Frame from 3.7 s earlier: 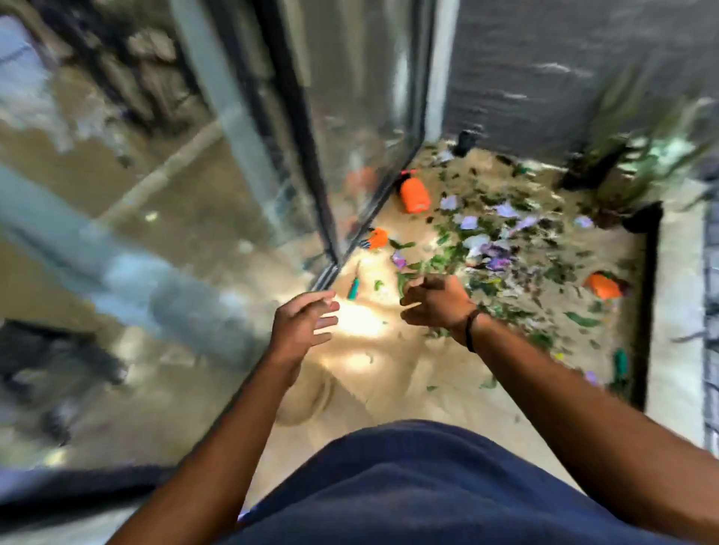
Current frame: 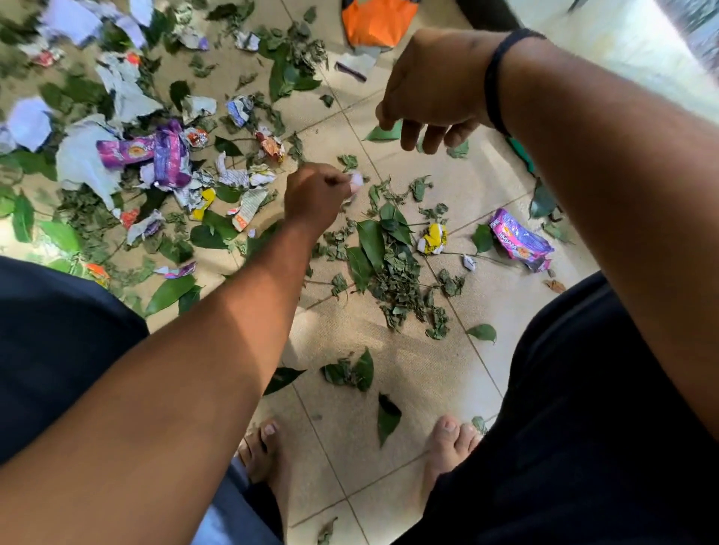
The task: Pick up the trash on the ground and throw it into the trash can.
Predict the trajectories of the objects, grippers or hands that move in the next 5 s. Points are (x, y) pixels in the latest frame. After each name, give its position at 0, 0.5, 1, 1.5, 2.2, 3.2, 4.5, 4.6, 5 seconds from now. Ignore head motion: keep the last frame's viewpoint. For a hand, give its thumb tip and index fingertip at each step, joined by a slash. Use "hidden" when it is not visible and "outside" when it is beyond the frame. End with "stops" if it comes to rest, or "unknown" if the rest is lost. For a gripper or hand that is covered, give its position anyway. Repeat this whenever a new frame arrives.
yellow and white wrapper: (433, 237) (433, 237) (438, 232) (543, 83) hidden hidden hidden hidden hidden
pink and purple snack wrapper: (520, 239) (520, 239) (520, 239) (520, 239) (530, 249) (655, 154) (638, 284) (631, 278) (603, 181)
small white paper wad: (355, 181) (421, 171) (532, 154) hidden hidden hidden hidden hidden hidden
left hand: (354, 186)/(350, 183) (463, 116)/(447, 122) (440, 246)/(431, 236) (534, 92)/(531, 78) (498, 253)/(516, 230) (588, 131)/(580, 154) (550, 243)/(552, 236) (553, 250)/(555, 243) (517, 234)/(514, 224)
right hand: (380, 109)/(399, 128) (477, 72)/(481, 115) (506, 149)/(526, 160) (554, 37)/(527, 67) (600, 99)/(596, 137) (638, 176)/(653, 179) (618, 296)/(630, 306) (612, 292)/(626, 303) (586, 196)/(596, 192)

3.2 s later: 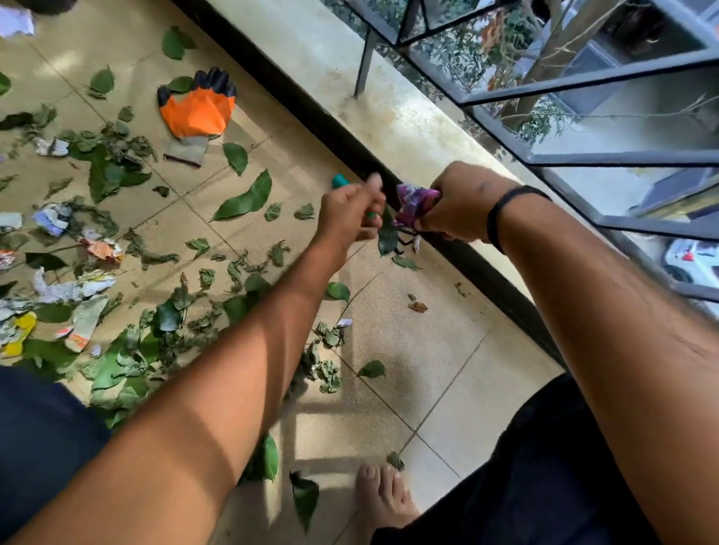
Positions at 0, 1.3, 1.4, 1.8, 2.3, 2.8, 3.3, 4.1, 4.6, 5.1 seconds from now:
yellow and white wrapper: hidden hidden hidden hidden hidden hidden (226, 139) (156, 179) (144, 210) (141, 193)
pink and purple snack wrapper: (413, 206) (436, 308) (431, 304) (383, 234) (299, 235) (331, 197) (199, 95) (118, 136) (102, 167) (95, 142)
white and orange wrapper: (82, 323) (82, 323) (82, 323) (82, 323) (82, 323) (82, 323) (82, 323) (82, 323) (68, 321) (52, 320)
small white paper scrap: (344, 323) (344, 323) (344, 323) (344, 323) (343, 324) (349, 267) (150, 123) (122, 175) hidden hidden
left hand: (382, 187)/(385, 204) (402, 272)/(402, 266) (406, 277)/(406, 271) (367, 275)/(362, 268) (334, 323)/(340, 314) (351, 268)/(345, 267) (156, 125)/(160, 132) (48, 196)/(49, 206) (104, 338)/(87, 325) (55, 292)/(33, 295)
right hand: (416, 220)/(430, 219) (431, 318)/(442, 324) (427, 316)/(439, 322) (383, 245)/(392, 238) (314, 246)/(329, 242) (341, 212)/(351, 218) (200, 117)/(179, 127) (129, 156)/(113, 163) (123, 186)/(114, 198) (118, 158)/(108, 175)

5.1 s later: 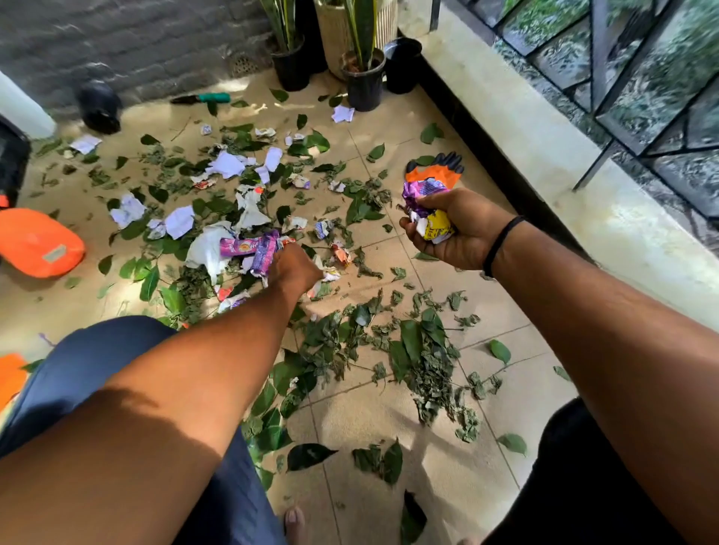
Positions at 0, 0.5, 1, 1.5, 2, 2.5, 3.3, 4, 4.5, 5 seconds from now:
yellow and white wrapper: (436, 226) (425, 222) (414, 231) (421, 227) (395, 242) (357, 239) (325, 257) (283, 282) (254, 305) (277, 280)
pink and purple snack wrapper: (422, 193) (413, 188) (402, 193) (420, 187) (385, 191) (347, 189) (309, 212) (266, 242) (233, 266) (259, 245)
white and orange wrapper: (316, 287) (343, 191) (364, 196) (389, 195) (358, 216) (318, 214) (283, 239) (245, 270) (211, 303) (236, 273)
small purple wrapper strip: (248, 339) (248, 339) (248, 339) (248, 339) (248, 339) (241, 333) (229, 322) (155, 398) (200, 438) (194, 391)
left hand: (323, 271)/(314, 268) (346, 197)/(354, 197) (372, 181)/(375, 191) (398, 186)/(385, 190) (358, 207)/(353, 217) (248, 320)/(238, 319) (226, 340)/(234, 340) (179, 396)/(171, 407) (195, 440)/(194, 442) (195, 385)/(206, 391)
right hand: (417, 203)/(407, 211) (408, 199)/(398, 207) (397, 199)/(388, 208) (402, 188)/(392, 202) (360, 210)/(358, 218) (324, 212)/(328, 217) (290, 234)/(293, 241) (250, 267)/(251, 273) (217, 297)/(220, 302) (245, 264)/(247, 271)

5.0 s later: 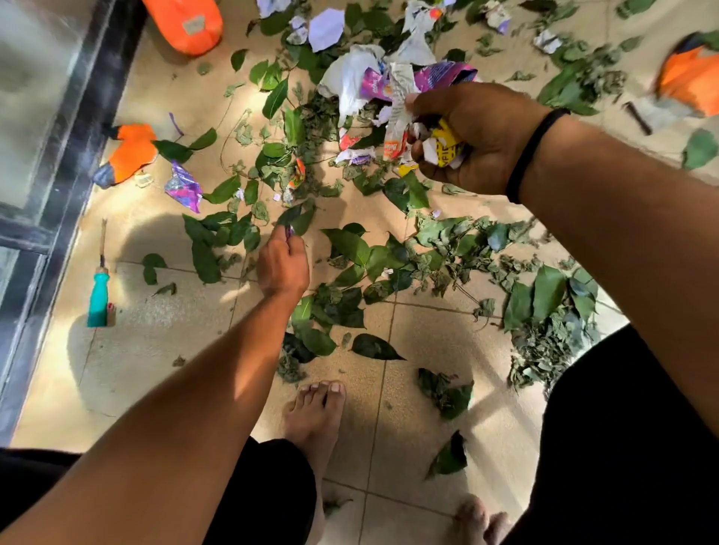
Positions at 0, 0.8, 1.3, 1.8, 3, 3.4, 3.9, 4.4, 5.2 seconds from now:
yellow and white wrapper: (443, 144) (519, 130) (491, 136) (516, 97) hidden hidden hidden hidden hidden
pink and purple snack wrapper: (445, 76) (529, 58) (504, 64) (554, 28) hidden hidden hidden hidden hidden
white and orange wrapper: (398, 110) (474, 96) (451, 98) (504, 28) hidden hidden hidden hidden hidden
small purple wrapper strip: (289, 234) (392, 274) (366, 196) outside hidden hidden hidden hidden hidden
left hand: (294, 231)/(302, 241) (390, 270)/(384, 272) (388, 216)/(374, 201) (494, 68)/(468, 55) unknown
right hand: (412, 102)/(410, 114) (487, 91)/(482, 104) (463, 93)/(465, 107) (516, 53)/(475, 47) unknown

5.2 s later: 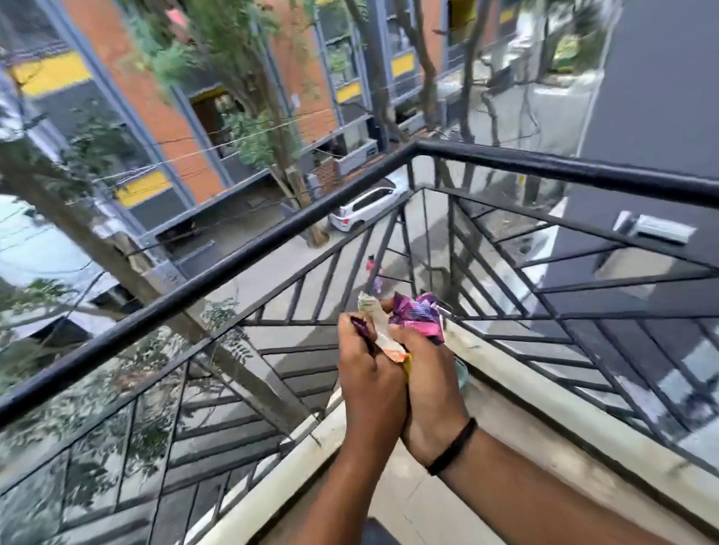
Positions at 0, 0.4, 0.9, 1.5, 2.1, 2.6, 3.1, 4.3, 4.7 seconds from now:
yellow and white wrapper: (407, 364) (488, 279) (704, 317) outside outside hidden hidden hidden hidden
pink and purple snack wrapper: (417, 316) (515, 237) outside outside outside outside outside hidden hidden
white and orange wrapper: (381, 327) (481, 236) outside outside hidden hidden hidden hidden hidden
small purple wrapper strip: (362, 328) (471, 233) (713, 252) outside hidden hidden hidden hidden hidden
left hand: (393, 338)/(393, 323) (486, 253)/(492, 237) (716, 279)/outside outside outside outside outside outside outside
right hand: (395, 330)/(383, 316) (488, 242)/(479, 233) outside outside outside outside outside outside outside

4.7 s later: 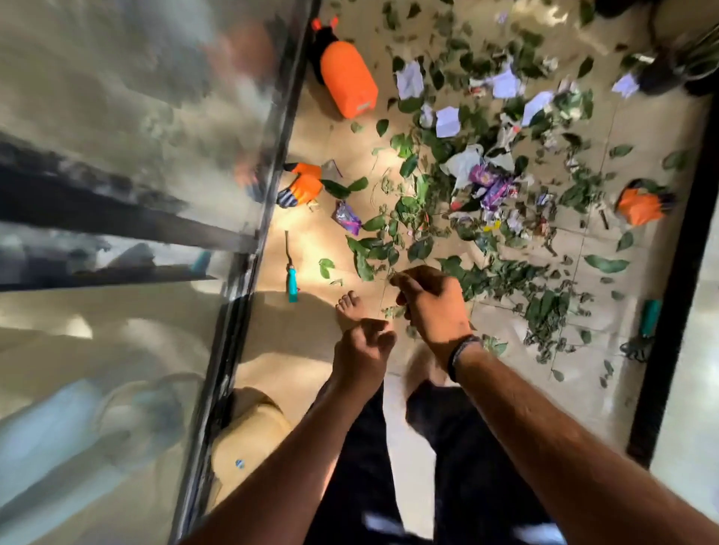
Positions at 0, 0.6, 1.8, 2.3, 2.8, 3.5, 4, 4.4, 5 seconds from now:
purple snack wrapper: (347, 218) (354, 206) (389, 186) hidden hidden (434, 142) (415, 147) (413, 177) (420, 172)
small pale yellow scrap: hidden (354, 186) hidden hidden hidden (429, 166) hidden hidden hidden
left hand: (391, 328)/(390, 324) (376, 224)/(348, 219) (395, 181)/(390, 179) unknown
right hand: (402, 274)/(391, 279) (384, 227)/(380, 228) (389, 185)/(391, 178) unknown

